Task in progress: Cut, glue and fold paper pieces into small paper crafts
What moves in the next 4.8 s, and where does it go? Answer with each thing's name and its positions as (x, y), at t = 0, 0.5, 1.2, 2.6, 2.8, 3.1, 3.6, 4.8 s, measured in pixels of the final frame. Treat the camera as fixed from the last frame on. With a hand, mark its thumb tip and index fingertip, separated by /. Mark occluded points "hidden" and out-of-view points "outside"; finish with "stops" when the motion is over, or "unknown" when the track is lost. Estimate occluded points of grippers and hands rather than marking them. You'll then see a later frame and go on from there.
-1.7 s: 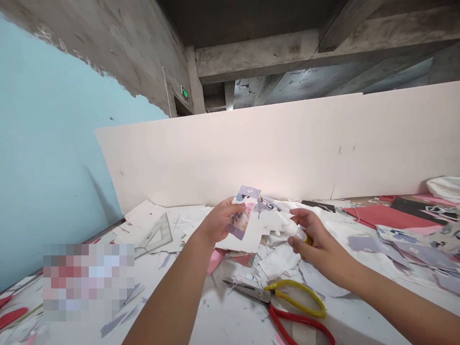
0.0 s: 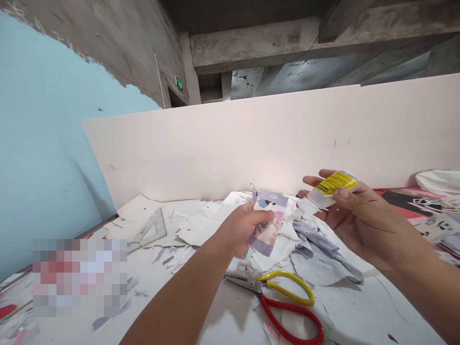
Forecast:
small glue bottle with yellow label: (328, 189) (325, 191) (326, 193) (321, 196) (321, 196) (321, 196) (334, 194) (318, 190)
pink and purple floral paper piece: (268, 223) (270, 224) (271, 225) (269, 225) (269, 224) (269, 224) (267, 222) (256, 215)
left hand: (275, 216)/(268, 214) (276, 216)/(270, 214) (277, 219)/(269, 214) (274, 219)/(265, 217) (277, 219)/(264, 218) (276, 219)/(264, 217) (274, 215)/(264, 213) (264, 209)/(259, 208)
right hand: (327, 187)/(324, 173) (324, 190)/(322, 181) (327, 191)/(323, 182) (317, 194)/(321, 186) (314, 196)/(322, 187) (318, 193)/(322, 186) (327, 192)/(330, 185) (319, 181)/(322, 192)

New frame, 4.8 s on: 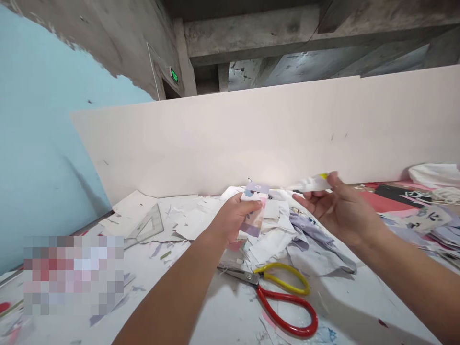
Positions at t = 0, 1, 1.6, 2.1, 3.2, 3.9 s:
small glue bottle with yellow label: (316, 183) (275, 227) (271, 241) (270, 246) stops
pink and purple floral paper piece: (254, 209) (224, 206) (226, 203) (252, 214) (263, 213) (266, 206)
left hand: (262, 203)/(256, 202) (232, 206)/(227, 203) (230, 206)/(230, 198) (253, 221)/(255, 211) (252, 205)/(246, 200) (267, 210)/(258, 195)
right hand: (317, 175)/(320, 185) (272, 232)/(273, 227) (270, 251)/(270, 245) (271, 220)/(268, 216) (274, 211)/(279, 216) (274, 214)/(282, 221)

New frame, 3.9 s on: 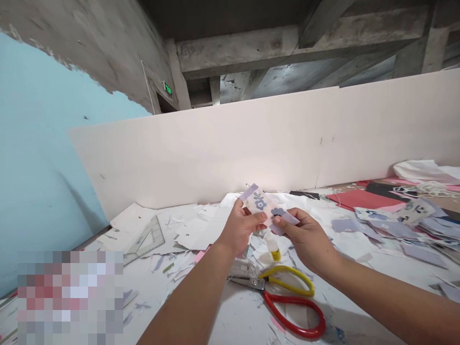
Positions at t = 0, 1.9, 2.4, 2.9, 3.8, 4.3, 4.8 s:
scissors with red and yellow handles: (270, 288) hidden (280, 244) stops
pink and purple floral paper piece: (266, 210) (226, 193) (236, 197) (233, 196) stops
left hand: (268, 213)/(258, 199) (231, 192)/(217, 182) (239, 195)/(227, 185) (236, 196)/(224, 184) stops

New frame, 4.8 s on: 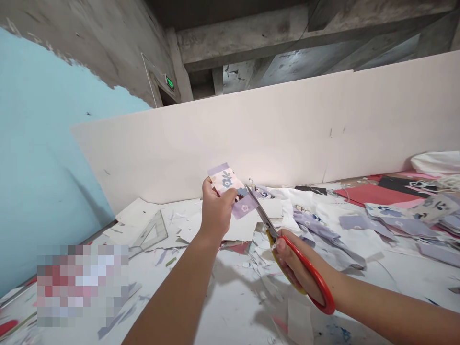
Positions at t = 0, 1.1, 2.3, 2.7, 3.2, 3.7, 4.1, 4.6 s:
scissors with red and yellow handles: (280, 243) (283, 241) (283, 243) (283, 243) (278, 251) (260, 285) stops
pink and purple floral paper piece: (231, 191) (231, 190) (237, 192) (237, 192) (219, 184) (224, 185) (270, 236) (275, 226)
left hand: (236, 191)/(223, 179) (237, 191)/(223, 178) (242, 191)/(229, 179) (244, 192)/(229, 180) (225, 184)/(211, 174) (227, 187)/(216, 171) (272, 238)/(273, 218) (272, 243)/(269, 211)
right hand: (275, 237)/(285, 257) (281, 235)/(286, 255) (276, 236)/(289, 255) (274, 236)/(288, 255) (263, 246)/(280, 260) (273, 297)/(265, 290) (272, 237)/(268, 242) (273, 234)/(274, 241)

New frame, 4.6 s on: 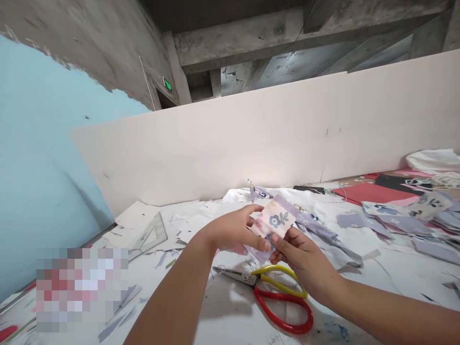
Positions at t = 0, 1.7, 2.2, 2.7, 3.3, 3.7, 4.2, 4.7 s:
pink and purple floral paper piece: (272, 226) (268, 210) (284, 220) (368, 255) stops
folded lavender piece with white flower: hidden hidden (400, 211) (343, 207) (295, 217) (286, 223) (259, 255) (252, 269)
left hand: (269, 242)/(267, 212) (268, 213)/(259, 195) (284, 221)/(270, 203) (353, 291)/(322, 238) (281, 215)/(289, 210) (271, 223)/(283, 226) (244, 250)/(252, 254) (236, 258)/(242, 272)

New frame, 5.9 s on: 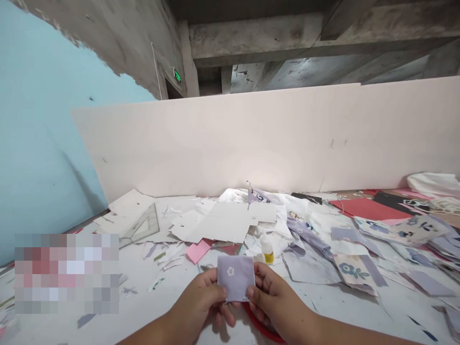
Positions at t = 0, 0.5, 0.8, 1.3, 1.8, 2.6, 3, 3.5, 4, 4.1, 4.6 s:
folded lavender piece with white flower: (236, 277) (231, 267) (235, 270) (226, 270) (239, 303) (237, 288) (237, 294) (237, 295) (244, 307) (245, 306) (249, 301)
left hand: (232, 289)/(235, 283) (223, 264)/(219, 263) (221, 262)/(218, 269) (222, 270)/(220, 269) (236, 286)/(229, 289) (239, 287)/(243, 269) (239, 302)/(241, 281) (239, 300)/(250, 283) (220, 299)/(237, 301) (219, 300)/(236, 302) (215, 294)/(232, 293)
right hand: (241, 283)/(244, 278) (242, 280)/(239, 279) (243, 291)/(235, 284) (242, 285)/(239, 279) (245, 309)/(237, 286) (250, 294)/(240, 278) (246, 292)/(232, 274) (244, 298)/(229, 288) (261, 302)/(246, 299) (263, 300)/(250, 302) (265, 295)/(261, 297)

